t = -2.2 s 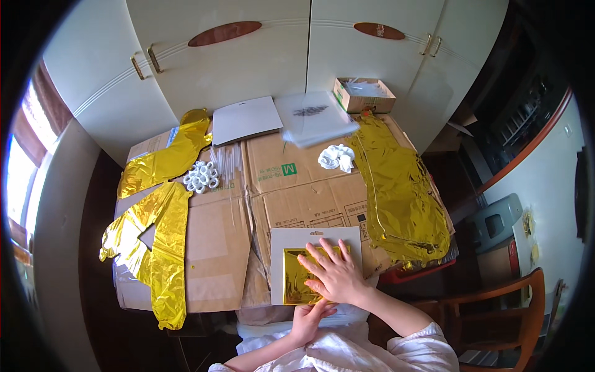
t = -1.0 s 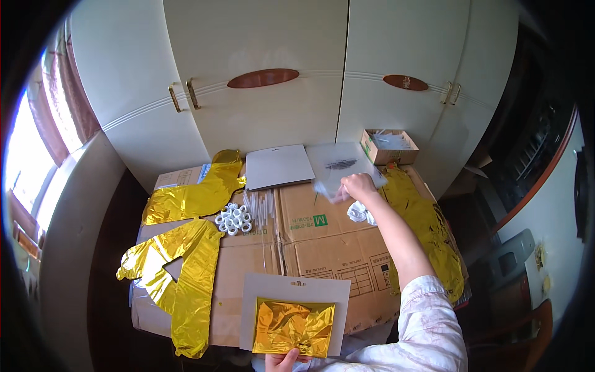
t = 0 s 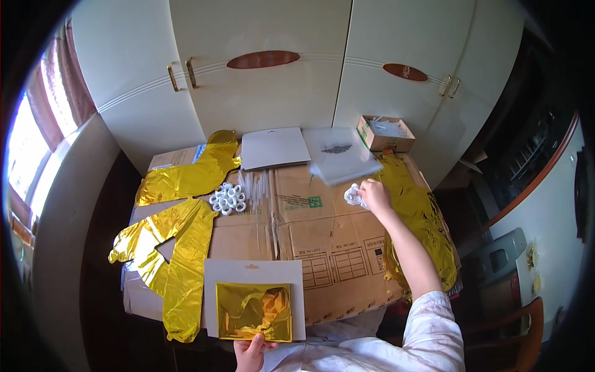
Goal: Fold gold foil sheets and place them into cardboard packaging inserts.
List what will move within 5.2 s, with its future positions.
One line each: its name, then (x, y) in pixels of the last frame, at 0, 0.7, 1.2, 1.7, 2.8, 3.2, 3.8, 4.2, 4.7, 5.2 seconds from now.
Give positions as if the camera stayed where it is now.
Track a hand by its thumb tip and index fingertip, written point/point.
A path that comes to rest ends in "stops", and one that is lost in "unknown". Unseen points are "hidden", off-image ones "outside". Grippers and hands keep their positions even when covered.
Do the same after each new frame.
folded gold foil sheet: (254, 312) (260, 308) (257, 308) (286, 309) (284, 307) (290, 307) (292, 307) (295, 300) (296, 294) (295, 289)
white cardboard insert with hang slot: (254, 299) (259, 298) (256, 298) (284, 299) (287, 298) (290, 298) (292, 297) (295, 293) (297, 291) (297, 286)
clear plastic bag with warning text: (298, 206) (297, 225) (302, 232) (298, 239) (292, 269) (291, 287) (292, 292) (295, 292) (298, 290) (298, 286)
left hand: (257, 334)/(259, 328) (264, 330)/(271, 328) (263, 329)/(270, 327) (287, 332)/(295, 331) (290, 330)/(299, 331) (292, 332)/(301, 331) (296, 333)/(302, 333) (297, 330)/(305, 333) stops
right hand: (358, 192)/(362, 193) (300, 250)/(300, 237) (300, 259)/(305, 256) (297, 266)/(299, 266) (298, 303)/(298, 301) (301, 325)/(297, 319) (305, 330)/(299, 325) (305, 330)/(297, 319) (307, 330)/(299, 317) (305, 323)/(301, 311)

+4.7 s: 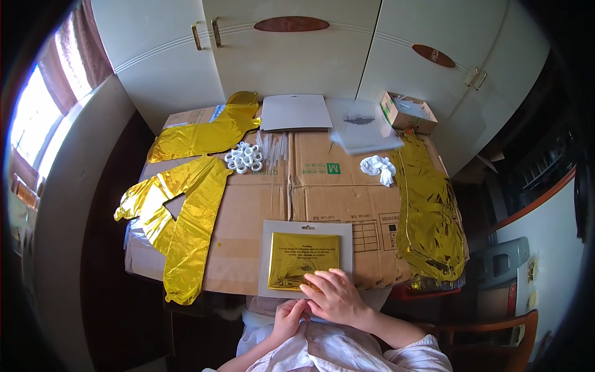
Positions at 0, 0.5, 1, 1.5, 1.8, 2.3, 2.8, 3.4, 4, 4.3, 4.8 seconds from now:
folded gold foil sheet: (304, 262) (304, 257) (304, 255) (312, 246) (326, 241) (330, 236) (330, 232) (329, 226) (328, 226) (332, 227) (331, 230)
white cardboard insert with hang slot: (305, 259) (306, 253) (307, 251) (313, 241) (326, 236) (330, 231) (330, 227) (330, 222) (329, 222) (333, 223) (332, 226)
clear plastic bag with warning text: (305, 259) (306, 255) (306, 254) (312, 245) (325, 240) (330, 234) (330, 231) (328, 228) (327, 229) (331, 230) (331, 231)
small white ribbon roll: hidden hidden hidden hidden hidden (241, 162) (288, 244) (321, 255) hidden hidden hidden
left hand: (300, 300)/(310, 305) (299, 297)/(310, 303) (285, 312)/(285, 300) (284, 303)/(281, 284) (298, 302)/(297, 282) (250, 175)/(249, 173) (283, 256)/(287, 251) (312, 265)/(317, 249) (339, 281)/(327, 252) (341, 280)/(332, 251) (265, 179)/(262, 179)
right hand: (311, 302)/(305, 287) (310, 294)/(307, 280) (316, 295)/(310, 284) (312, 296)/(314, 273) (324, 288)/(330, 266) (330, 279)/(335, 259) (339, 266)/(334, 254) (336, 256)/(336, 252) (334, 260)/(336, 254) (337, 263)/(338, 257) (336, 268)/(330, 256)

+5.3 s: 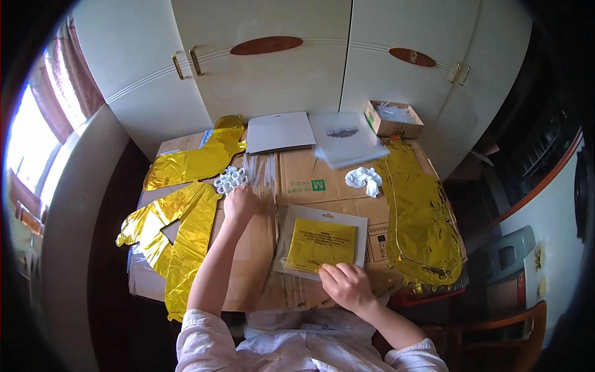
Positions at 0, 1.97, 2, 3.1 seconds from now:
folded gold foil sheet: (322, 246) (335, 248) stops
white cardboard insert with hang slot: (322, 242) (334, 246) stops
clear plastic bag with warning text: (322, 246) (334, 249) stops
clear plastic straw: (254, 182) (300, 261) stops
left hand: (248, 194)/(245, 195) (295, 287)/(293, 271) (296, 286)/(294, 269) (298, 296)/(297, 277)
right hand: (326, 279)/(324, 272) (324, 288)/(320, 283) (321, 288)/(318, 283) (310, 287)/(310, 281)

